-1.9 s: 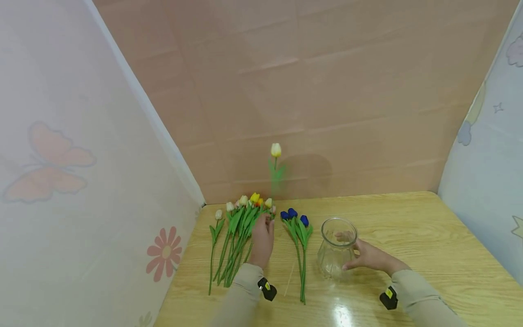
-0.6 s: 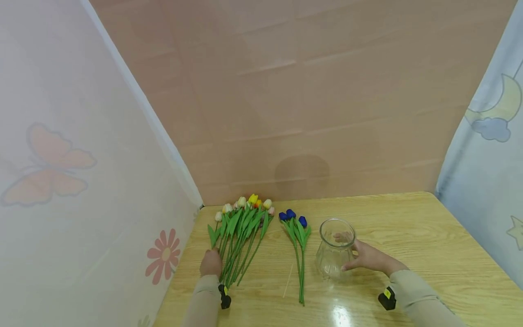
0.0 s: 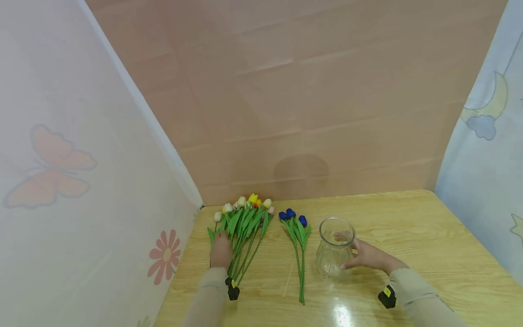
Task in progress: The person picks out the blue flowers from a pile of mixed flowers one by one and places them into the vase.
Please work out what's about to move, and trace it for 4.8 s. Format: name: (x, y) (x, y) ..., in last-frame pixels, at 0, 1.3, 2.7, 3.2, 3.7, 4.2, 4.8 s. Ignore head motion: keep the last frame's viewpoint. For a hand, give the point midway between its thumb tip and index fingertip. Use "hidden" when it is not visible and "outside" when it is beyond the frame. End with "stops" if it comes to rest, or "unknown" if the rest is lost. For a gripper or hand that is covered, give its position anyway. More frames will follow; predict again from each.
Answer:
white-yellow tulip: (224, 227) (223, 239) stops
blue tulip: (303, 248) (304, 248) (291, 225) (294, 225) stops
left hand: (231, 240) (310, 270) (298, 237) (300, 239) (299, 238) stops
right hand: (344, 252) (344, 252) (344, 252) (344, 252) (357, 206) (306, 219) (303, 223)

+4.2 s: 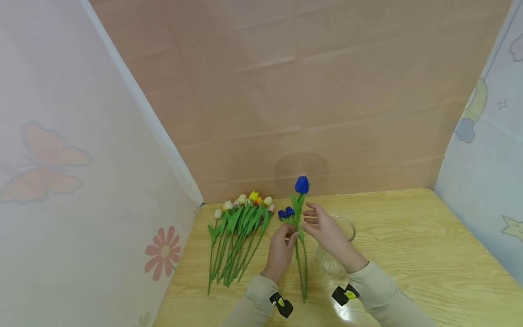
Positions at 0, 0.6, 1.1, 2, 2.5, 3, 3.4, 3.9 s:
blue tulip: (297, 222) (300, 220) (331, 197) (352, 213) (348, 222) (337, 223) stops
left hand: (303, 234) (302, 232) (288, 241) (290, 247) (290, 248) (289, 248) (290, 249) (297, 258)
right hand: (307, 215) (304, 219) (332, 197) (360, 211) (352, 218) (357, 215) (357, 235) (348, 246)

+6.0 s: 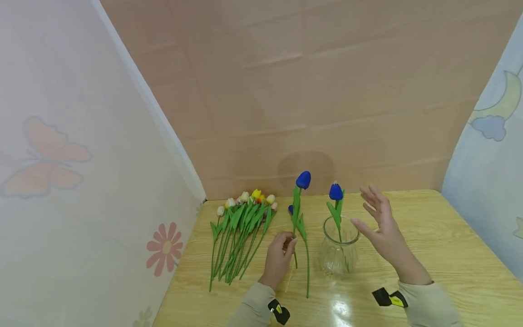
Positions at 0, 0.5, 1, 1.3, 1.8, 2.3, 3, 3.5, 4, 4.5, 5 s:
blue tulip: (295, 223) (303, 227) (314, 222) (349, 206) (377, 201) (359, 217) (353, 222) stops
left hand: (302, 242) (308, 244) (303, 242) (298, 245) (300, 248) (299, 251) (298, 251) (301, 255) (310, 259) (309, 255) (305, 254)
right hand: (366, 207) (309, 230) (317, 226) (350, 207) (379, 200) (364, 214) (362, 230) (348, 245) unknown

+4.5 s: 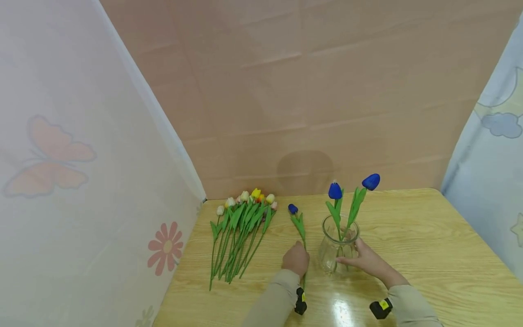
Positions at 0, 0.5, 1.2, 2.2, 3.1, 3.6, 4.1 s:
blue tulip: (304, 238) (300, 238) (289, 220) (296, 218) (313, 214) (364, 185) (380, 184)
left hand: (308, 254) (304, 253) (299, 240) (305, 240) (295, 234) (289, 244) (291, 246)
right hand: (348, 244) (347, 245) (348, 244) (323, 215) (314, 220) (363, 193) (380, 191)

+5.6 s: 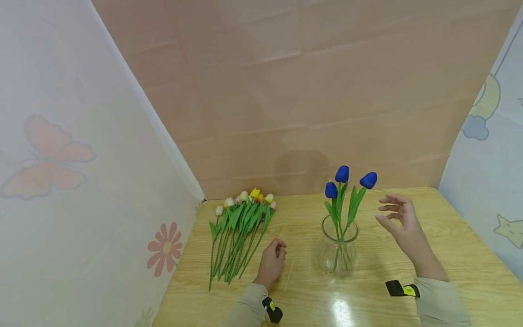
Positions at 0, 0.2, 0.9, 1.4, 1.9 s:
clear glass vase: (337, 246) (337, 246) (337, 246) (328, 243) (318, 239)
right hand: (387, 207) (374, 223) (347, 246) (337, 241) (326, 238)

